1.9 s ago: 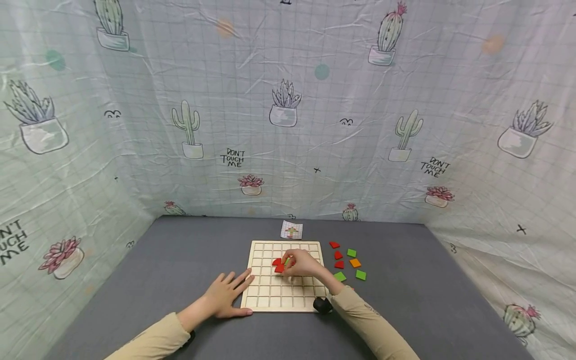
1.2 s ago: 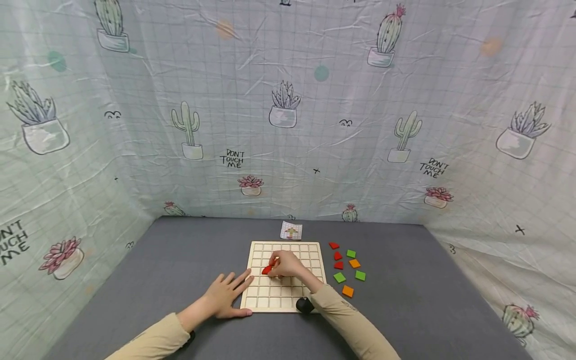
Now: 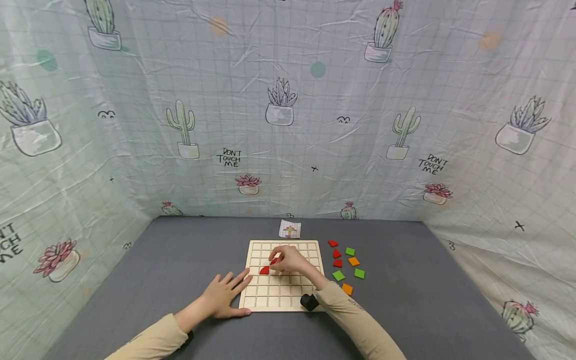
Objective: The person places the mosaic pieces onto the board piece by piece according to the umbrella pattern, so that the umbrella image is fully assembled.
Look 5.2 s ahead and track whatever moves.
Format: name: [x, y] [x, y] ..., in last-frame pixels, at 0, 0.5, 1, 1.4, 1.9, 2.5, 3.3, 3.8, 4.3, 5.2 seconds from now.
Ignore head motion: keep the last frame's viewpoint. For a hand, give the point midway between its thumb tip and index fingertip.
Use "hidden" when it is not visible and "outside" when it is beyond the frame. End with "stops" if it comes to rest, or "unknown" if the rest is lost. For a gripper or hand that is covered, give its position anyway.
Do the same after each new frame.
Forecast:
green square mosaic piece: [338, 275] [338, 275] [338, 275] [338, 275] [338, 276] [338, 275] [331, 273] [317, 275] [300, 276] [277, 269]
right hand: [268, 266] [296, 269] [327, 270] [337, 276] [341, 277] [340, 278] [334, 276] [319, 278] [301, 279] [279, 272]

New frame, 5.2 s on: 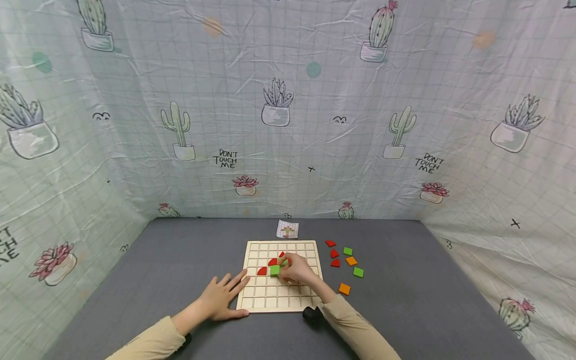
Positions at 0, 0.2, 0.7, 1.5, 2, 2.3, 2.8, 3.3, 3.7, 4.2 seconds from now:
right hand: [276, 273] [275, 272] [273, 273] [274, 273] [281, 273] [296, 274] [323, 283] [343, 287] [345, 292] [347, 291]

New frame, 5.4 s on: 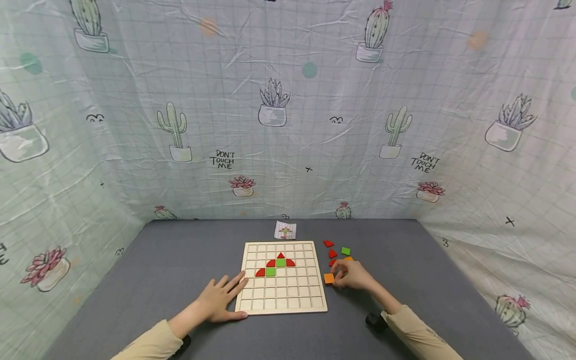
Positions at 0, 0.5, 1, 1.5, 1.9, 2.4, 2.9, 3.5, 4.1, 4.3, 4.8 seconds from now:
orange square mosaic piece: [328, 278] [312, 275] [296, 272] [286, 270] [284, 270] stops
right hand: [332, 281] [315, 278] [298, 275] [288, 273] [285, 272] [283, 273] [282, 273] [291, 266] [314, 270] [324, 270] [347, 275]

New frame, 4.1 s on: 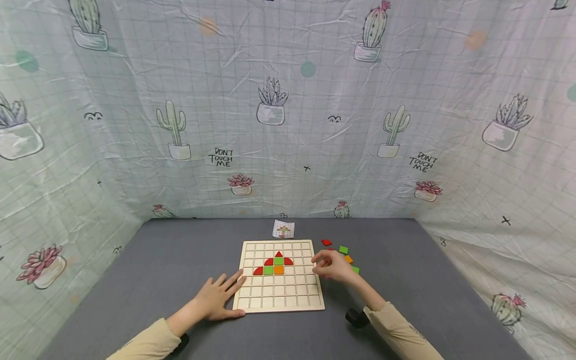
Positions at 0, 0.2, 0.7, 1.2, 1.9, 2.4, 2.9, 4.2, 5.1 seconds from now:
green square mosaic piece: [356, 270] [356, 270] [356, 270] [356, 270] [354, 270] [354, 271] [353, 272] [319, 269] [298, 267]
right hand: [311, 269] [322, 268] [345, 274] [358, 274] [357, 275] [357, 276] [356, 275] [321, 273] [298, 270]

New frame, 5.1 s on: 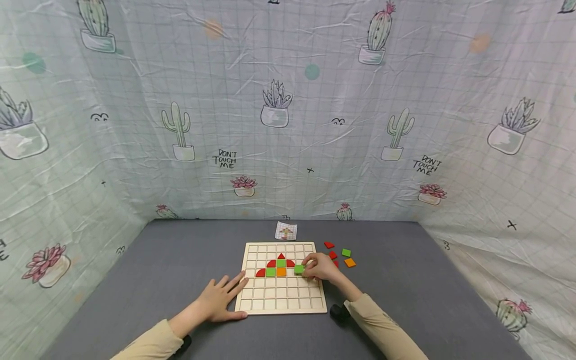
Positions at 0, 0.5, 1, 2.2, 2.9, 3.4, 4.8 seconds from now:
right hand: [300, 272] [296, 272] [294, 273] [298, 271] [325, 267] [335, 264] [331, 272]

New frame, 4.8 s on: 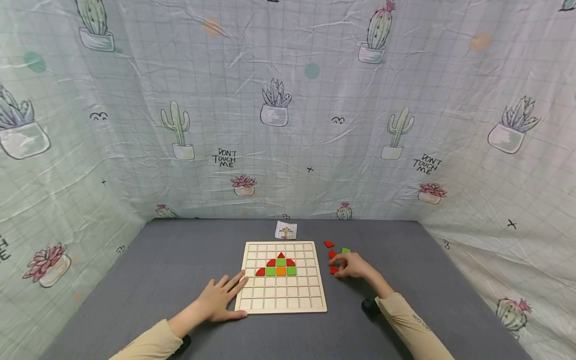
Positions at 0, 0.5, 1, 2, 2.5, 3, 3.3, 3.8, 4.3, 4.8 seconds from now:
red quarter-circle mosaic piece: [334, 270] [332, 268] [318, 268] [302, 270] stops
right hand: [331, 272] [329, 270] [315, 271] [299, 272] [302, 271] [302, 272] [303, 270] [316, 266] [338, 258] [348, 253]

